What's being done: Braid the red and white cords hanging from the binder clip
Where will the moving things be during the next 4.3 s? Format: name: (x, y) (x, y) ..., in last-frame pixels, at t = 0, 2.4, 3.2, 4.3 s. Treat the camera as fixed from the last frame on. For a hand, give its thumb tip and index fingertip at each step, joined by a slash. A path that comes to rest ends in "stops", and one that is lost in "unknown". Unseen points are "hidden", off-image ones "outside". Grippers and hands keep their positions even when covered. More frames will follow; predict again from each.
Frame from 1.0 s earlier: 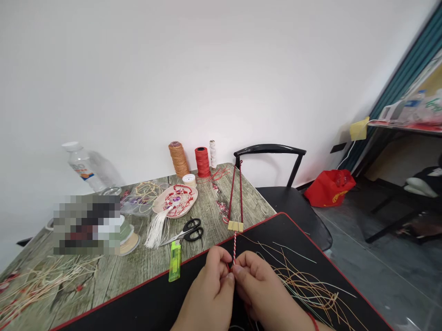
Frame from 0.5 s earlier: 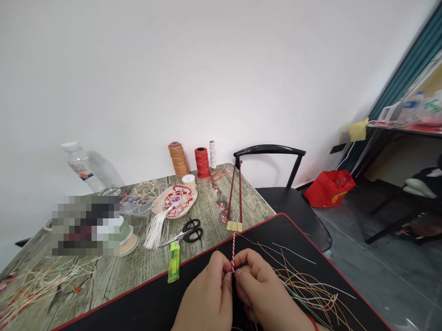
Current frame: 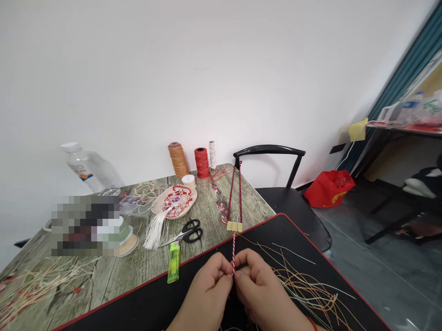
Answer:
left hand: (232, 274)/(231, 280) (236, 263)/(231, 274) (235, 264)/(237, 267) (237, 269)/(241, 251)
right hand: (231, 276)/(235, 268) (237, 301)/(239, 293) (238, 275)/(240, 272) (239, 279)/(240, 277)

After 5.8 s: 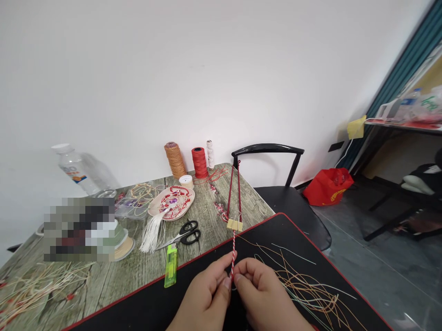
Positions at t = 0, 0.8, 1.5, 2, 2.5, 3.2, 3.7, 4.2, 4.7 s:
left hand: (232, 277)/(236, 254) (220, 285)/(226, 294) (228, 277)/(226, 296) (237, 323)/outside (227, 287)/(229, 282) (221, 277)/(227, 286) (221, 281)/(229, 288) (231, 281)/(229, 287) (231, 268)/(226, 282)
right hand: (233, 277)/(231, 282) (230, 264)/(238, 277) (231, 263)/(241, 276) (230, 269)/(240, 278) (227, 270)/(237, 279) (230, 278)/(229, 279) (231, 278)/(231, 274) (227, 281)/(230, 276) (247, 276)/(238, 289)

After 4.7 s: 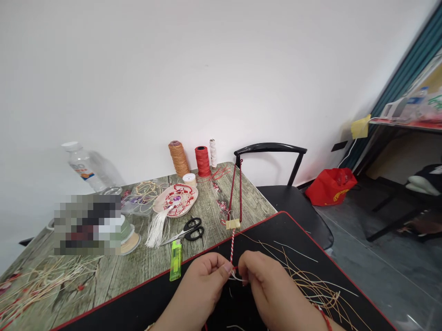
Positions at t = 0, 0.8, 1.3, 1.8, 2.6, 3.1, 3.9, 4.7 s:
left hand: (235, 263)/(229, 276) (236, 266)/(234, 277) (233, 263)/(228, 276) (233, 261)/(228, 277) (238, 263)/(236, 277) (236, 266)/(240, 267) (234, 267)/(245, 261) (226, 288)/(231, 283)
right hand: (250, 271)/(241, 283) (243, 283)/(247, 292) unknown

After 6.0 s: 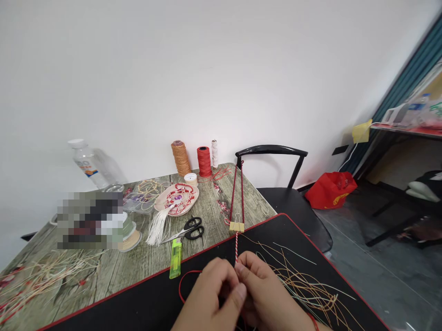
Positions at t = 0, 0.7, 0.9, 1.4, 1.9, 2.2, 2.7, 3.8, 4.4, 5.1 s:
left hand: (239, 288)/(239, 303) (235, 278)/(233, 267) (228, 274)/(233, 276) (227, 274)/(231, 285) (239, 267)/(234, 279) (237, 265)/(231, 279) (236, 266)/(230, 278) (239, 261)/(232, 275) (239, 265)/(237, 271) (235, 271)/(240, 271)
right hand: (233, 262)/(240, 273) (232, 268)/(238, 279) (230, 267)/(236, 278) (233, 272)/(236, 270) (232, 272)/(236, 269) (245, 270)/(240, 275) (238, 287)/(231, 293) unknown

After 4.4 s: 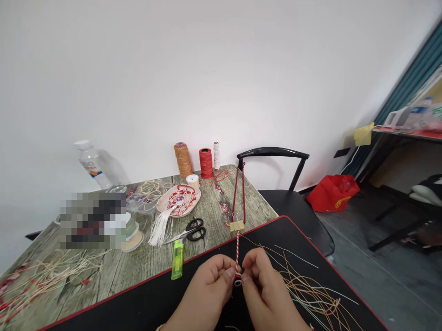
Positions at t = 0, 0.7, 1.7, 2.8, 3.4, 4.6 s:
left hand: (241, 267)/(239, 273) (236, 273)/(242, 273) (231, 285)/(233, 297) (250, 312)/(246, 316) (230, 277)/(232, 272) (229, 282)/(233, 290)
right hand: (244, 276)/(243, 274) (240, 276)/(238, 282) (234, 263)/(241, 275) (233, 266)/(242, 277) (234, 270)/(239, 280) (235, 282)/(236, 273)

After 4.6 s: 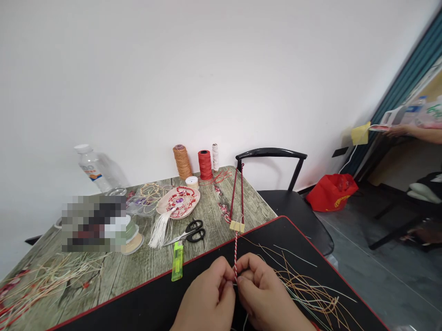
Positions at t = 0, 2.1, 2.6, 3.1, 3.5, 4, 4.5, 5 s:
left hand: (229, 282)/(233, 290) (234, 262)/(227, 279) (239, 263)/(232, 275) (241, 262)/(236, 276) (243, 268)/(236, 279) (241, 275)/(246, 276) (239, 276)/(246, 273) (222, 288)/(229, 304)

